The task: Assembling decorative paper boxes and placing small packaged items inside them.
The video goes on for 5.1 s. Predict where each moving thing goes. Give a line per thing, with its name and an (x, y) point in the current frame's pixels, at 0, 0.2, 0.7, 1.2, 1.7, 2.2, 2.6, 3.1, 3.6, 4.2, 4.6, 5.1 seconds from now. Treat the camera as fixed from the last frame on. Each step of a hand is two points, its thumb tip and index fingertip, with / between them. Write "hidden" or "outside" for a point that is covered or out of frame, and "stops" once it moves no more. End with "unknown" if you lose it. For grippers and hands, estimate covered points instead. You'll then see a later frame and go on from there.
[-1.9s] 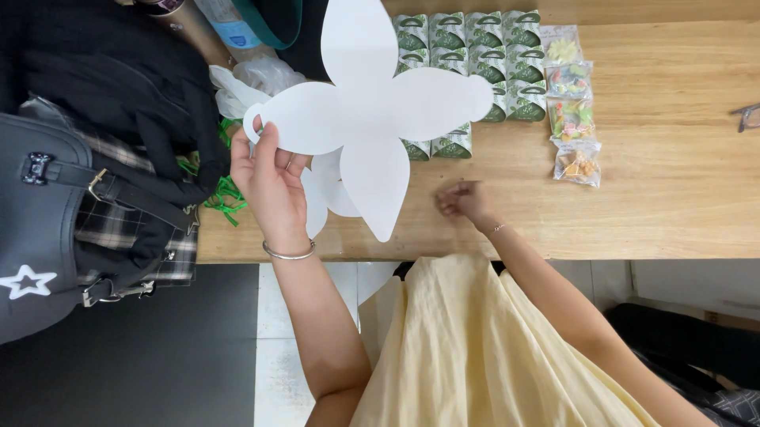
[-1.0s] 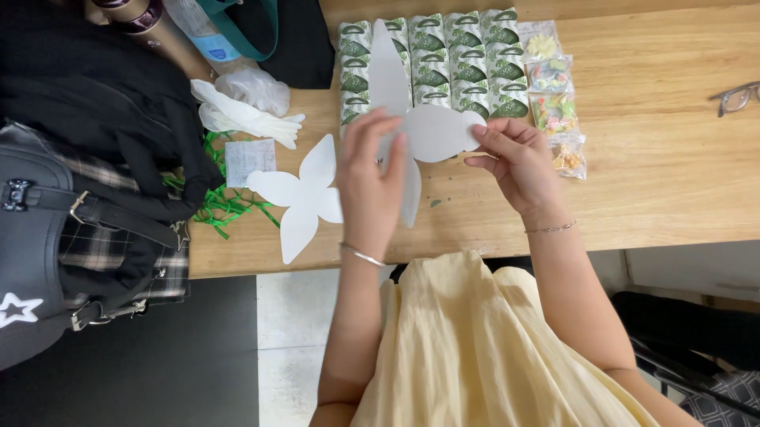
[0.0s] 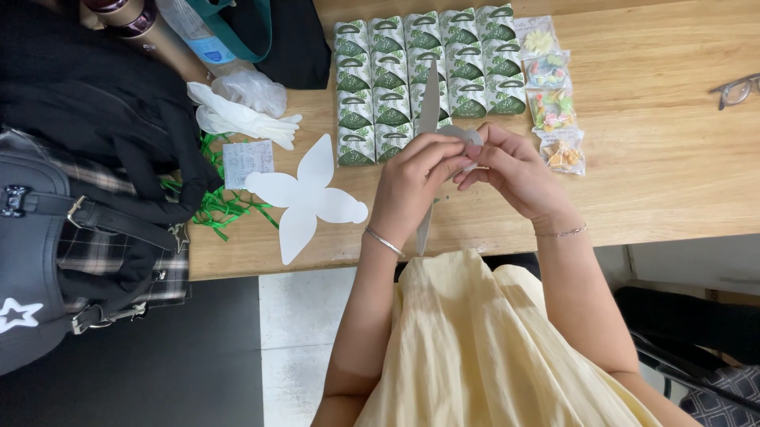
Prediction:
white four-petal paper box template: (430, 133) (425, 138) (421, 158) (418, 176) (405, 130) (452, 101) (483, 164) (506, 196) (466, 174) (491, 193) (485, 202) (445, 209)
left hand: (459, 161)/(460, 146) (460, 164)/(458, 150) (453, 174)/(459, 150) (445, 151)/(447, 140) (471, 150)/(475, 129) (371, 140)/(369, 131) (404, 200)/(395, 191) (408, 142)/(424, 107) (460, 143)/(458, 136) (487, 153)/(476, 154) (488, 167)/(478, 161) (476, 168)/(464, 156)
right hand: (476, 146)/(468, 151) (489, 142)/(480, 144) (466, 173)/(464, 170) (484, 140)/(483, 141) (490, 137)/(487, 133) (572, 103)/(563, 110) (611, 101)/(599, 113) (638, 105)/(624, 119) (553, 115)/(572, 90) (498, 149)/(513, 142) (500, 155)/(506, 125) (495, 171)/(504, 146)

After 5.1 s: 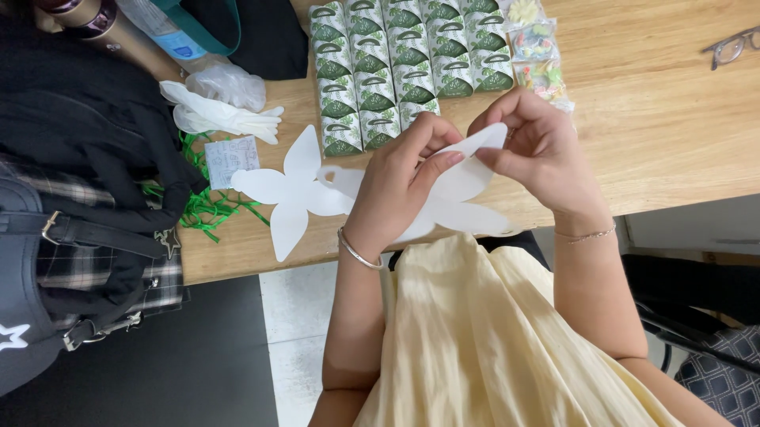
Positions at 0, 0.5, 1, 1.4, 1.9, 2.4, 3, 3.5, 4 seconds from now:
white four-petal paper box template: (430, 197) (436, 205) (435, 215) (434, 212) (438, 210) (441, 210) (424, 153) (371, 116) (429, 162)
left hand: (459, 152)/(447, 139) (462, 172)/(460, 162) (457, 153)/(453, 140) (464, 156)/(460, 144) (497, 170)/(489, 153) (510, 186)/(515, 166) (325, 102)/(324, 101) (267, 141)/(262, 138) (459, 128)/(419, 74)
right hand: (480, 153)/(489, 126) (499, 178)/(492, 171) (493, 142)/(474, 137) (492, 153)/(474, 151) (503, 163)/(467, 146) (512, 167)/(483, 166) (443, 165)/(442, 159) (476, 103)/(439, 111) (479, 122)/(479, 117)

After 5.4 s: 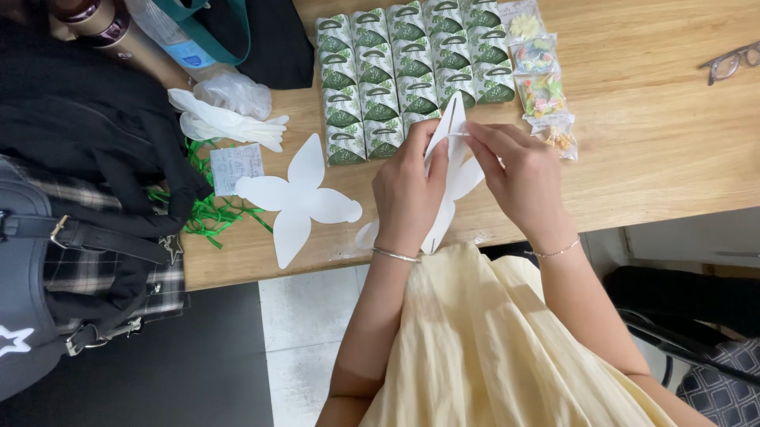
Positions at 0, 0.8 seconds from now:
white four-petal paper box template: (444, 184) (403, 183)
left hand: (444, 143)/(439, 128) (359, 136)/(343, 117)
right hand: (472, 139)/(472, 121) (475, 159)/(465, 149)

